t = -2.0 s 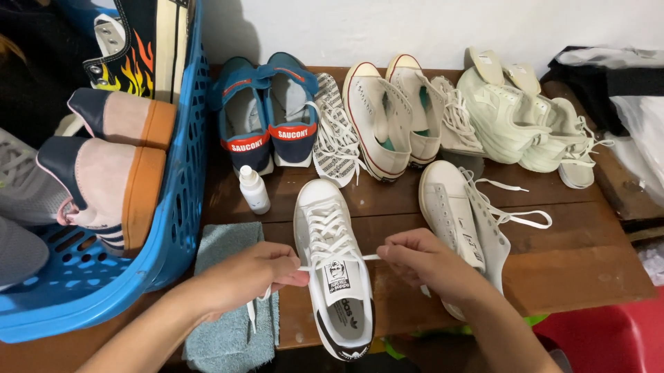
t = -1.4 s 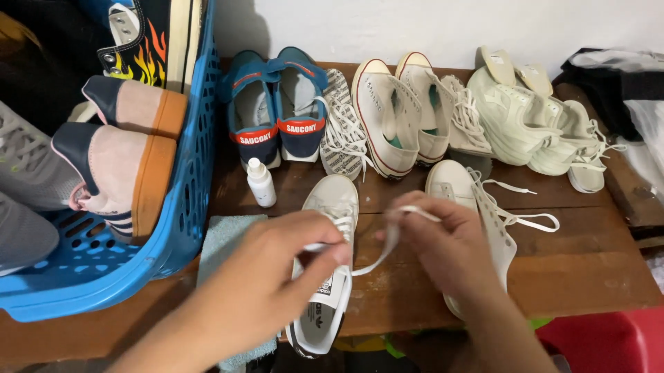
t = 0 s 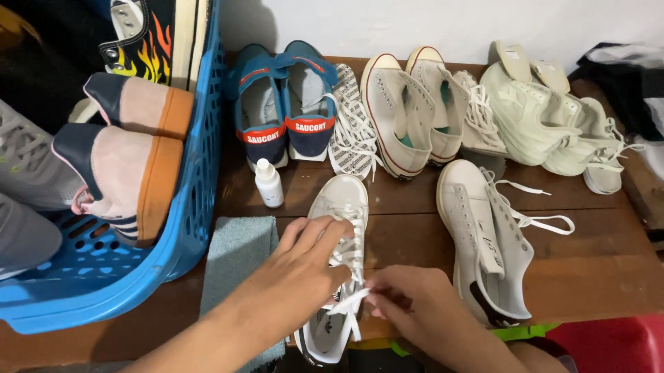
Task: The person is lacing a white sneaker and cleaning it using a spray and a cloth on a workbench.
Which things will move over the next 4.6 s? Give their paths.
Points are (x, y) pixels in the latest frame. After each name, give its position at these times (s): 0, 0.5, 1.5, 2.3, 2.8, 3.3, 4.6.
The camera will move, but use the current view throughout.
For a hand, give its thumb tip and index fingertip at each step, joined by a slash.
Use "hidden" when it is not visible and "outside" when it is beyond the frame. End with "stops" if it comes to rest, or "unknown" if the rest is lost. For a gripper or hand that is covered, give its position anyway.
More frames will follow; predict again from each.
white Adidas sneaker: (337, 267) (335, 268) (333, 265) (338, 263) (347, 256) (454, 223) (635, 258)
white Adidas sneaker: (482, 242) (482, 242) (482, 242) (482, 242) (482, 242) (482, 242) (379, 257)
white shoelace: (351, 264) (349, 264) (340, 250) (344, 246) (344, 246) (458, 225) (662, 246)
left hand: (306, 286)/(320, 288) (307, 303)/(305, 302) (322, 293)/(289, 302) (329, 309)/(304, 306) (321, 328)/(319, 313) (346, 321)/(354, 294) (410, 361)/(395, 350)
right hand: (370, 301)/(368, 293) (359, 341)/(374, 321) (340, 327)/(335, 324) (310, 353)/(338, 353) (325, 339)/(348, 344) (463, 356)/(472, 354) (635, 325)/(658, 306)

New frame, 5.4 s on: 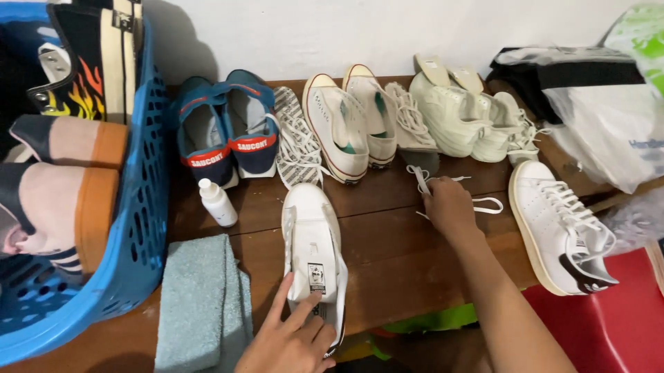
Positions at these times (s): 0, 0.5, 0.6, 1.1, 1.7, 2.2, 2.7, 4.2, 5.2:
white Adidas sneaker: (314, 261) (315, 269) (315, 269) (315, 269) (315, 269) (315, 269) (306, 275) (296, 255) (296, 255)
white shoelace: (431, 195) (376, 234) (372, 235) (355, 222) stops
light blue cloth: (203, 305) (203, 305) (203, 305) (216, 311) (278, 297) (368, 196) (316, 208) (366, 189) (357, 164)
left hand: (333, 355)/(316, 342) (281, 293)/(303, 284) (246, 251)/(263, 231) (191, 277)/(198, 240) (255, 283)/(253, 238) (299, 272)/(292, 288) (275, 267)/(261, 287) (272, 278)/(279, 227) (314, 255)/(293, 241)
right hand: (425, 195)/(431, 198) (363, 218)/(363, 213) (362, 214)/(361, 207) (325, 226)/(334, 234) (280, 301)/(279, 253) (380, 199)/(370, 185) (320, 235)/(314, 244) (388, 177)/(368, 140) (381, 163)/(370, 144)

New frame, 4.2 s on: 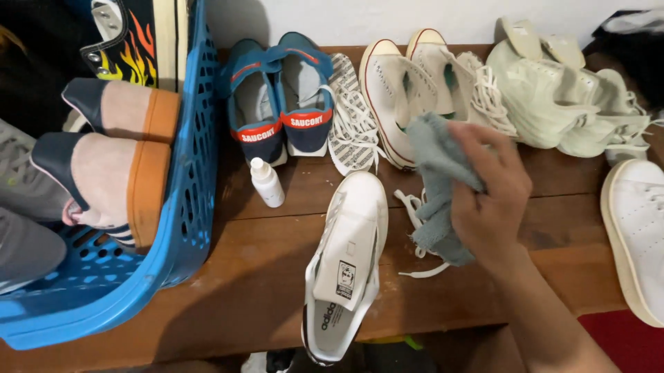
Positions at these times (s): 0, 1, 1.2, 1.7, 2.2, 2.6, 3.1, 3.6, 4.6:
white Adidas sneaker: (344, 267) (344, 267) (344, 267) (344, 267) (344, 267) (359, 243) (358, 251) (343, 261) (332, 264)
light blue cloth: (444, 186) (438, 154) (469, 163) (402, 235) (378, 233) (470, 190) (365, 197) (406, 168) (439, 185)
left hand: (328, 281)/(338, 223) (371, 254)/(346, 234) (392, 256)/(367, 199) (377, 213)/(385, 213) (364, 208)/(366, 202) (379, 302)/(353, 274) (372, 296)/(356, 281) (353, 277)/(350, 264) (319, 344)/(297, 309)
right hand: (470, 173)/(455, 125) (464, 154)/(456, 130) (484, 157)/(491, 147) (426, 189)/(458, 134) (383, 239)/(394, 186) (461, 198)/(498, 141) (406, 210)/(341, 190) (419, 197)/(415, 145) (442, 204)/(472, 158)

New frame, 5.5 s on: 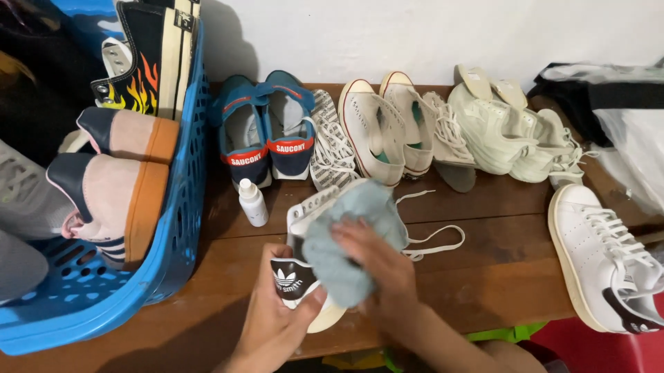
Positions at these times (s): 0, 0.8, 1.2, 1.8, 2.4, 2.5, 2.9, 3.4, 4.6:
white Adidas sneaker: (311, 264) (347, 249) (350, 269) (331, 260) (334, 268) (333, 268) (334, 293) (329, 251) (363, 237)
light blue cloth: (353, 238) (450, 185) (391, 212) (433, 235) (367, 199) (362, 200) (351, 231) (423, 229) (442, 231)
left hand: (319, 290)/(297, 265) (320, 335)/(295, 288) (308, 340)/(307, 339) (309, 335)/(299, 332) (295, 321)/(318, 321) (296, 329)/(321, 327) (308, 335)/(327, 338) (318, 329)/(291, 278) (354, 276)/(325, 230)
right hand: (352, 267)/(341, 234) (460, 183)/(460, 160) (401, 223)/(387, 199) (435, 234)/(432, 219) (391, 218)/(351, 199) (383, 228)/(345, 214) (371, 262)/(336, 271) (423, 229)/(445, 196) (477, 247)/(477, 210)

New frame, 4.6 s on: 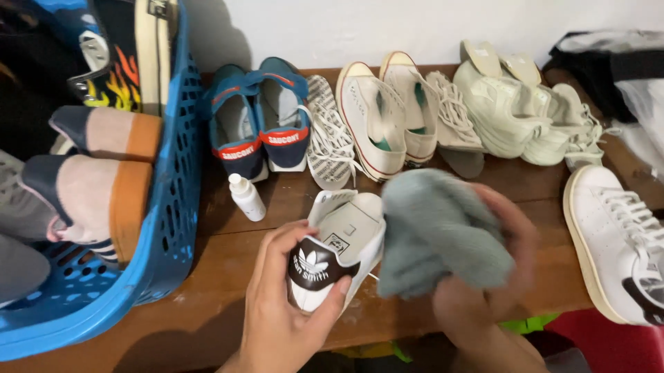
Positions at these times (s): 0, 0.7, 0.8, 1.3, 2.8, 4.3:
white Adidas sneaker: (336, 247) (314, 255) (313, 255) (340, 218) (344, 268) (346, 257)
light blue cloth: (438, 230) (357, 247) (356, 247) (354, 255) (353, 273) (403, 264)
left hand: (344, 279)/(312, 232) (319, 296)/(299, 198) (320, 288)/(299, 201) (311, 285)/(331, 214) (284, 290)/(310, 265) (365, 326)/(350, 311)
right hand: (475, 248)/(476, 206) (335, 306)/(332, 270) (342, 342)/(380, 298) (307, 325)/(298, 298) (295, 360)/(292, 335) (445, 215)/(441, 204)

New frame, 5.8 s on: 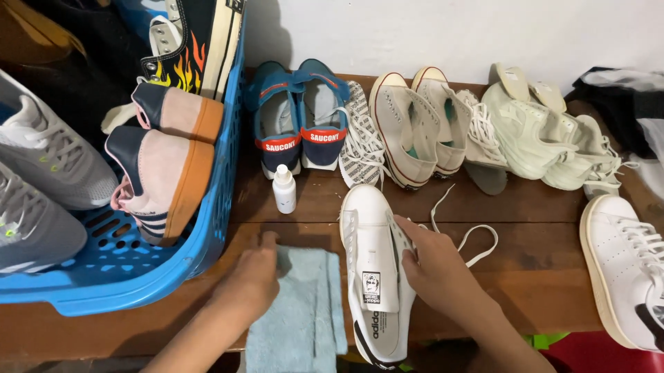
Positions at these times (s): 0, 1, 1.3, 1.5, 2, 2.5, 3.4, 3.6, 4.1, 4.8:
white Adidas sneaker: (376, 271) (376, 271) (376, 271) (375, 263) (370, 256) (381, 273) (370, 273) (371, 274) (370, 272) (366, 263)
light blue cloth: (297, 309) (303, 280) stops
small white spray bottle: (284, 190) (410, 246) (489, 226) (490, 250) (443, 237) (459, 224) (394, 247) (394, 248) (423, 294) (318, 186)
left hand: (259, 275)/(273, 242) (412, 271)/(413, 210) (357, 306)/(371, 265) (356, 295)/(368, 269) (370, 294)/(364, 295) (364, 260)/(379, 254) (371, 195)/(372, 196) (372, 195)/(373, 196) (380, 207)/(380, 209) (369, 304)/(371, 300)
right hand: (411, 253)/(394, 217) (383, 264)/(422, 201) (444, 255)/(503, 175) (463, 269)/(492, 182) (442, 261)/(420, 207) (448, 243)/(437, 195) (415, 261)/(372, 233) (414, 267)/(371, 234) (441, 321)/(384, 269) (315, 202)/(317, 171)

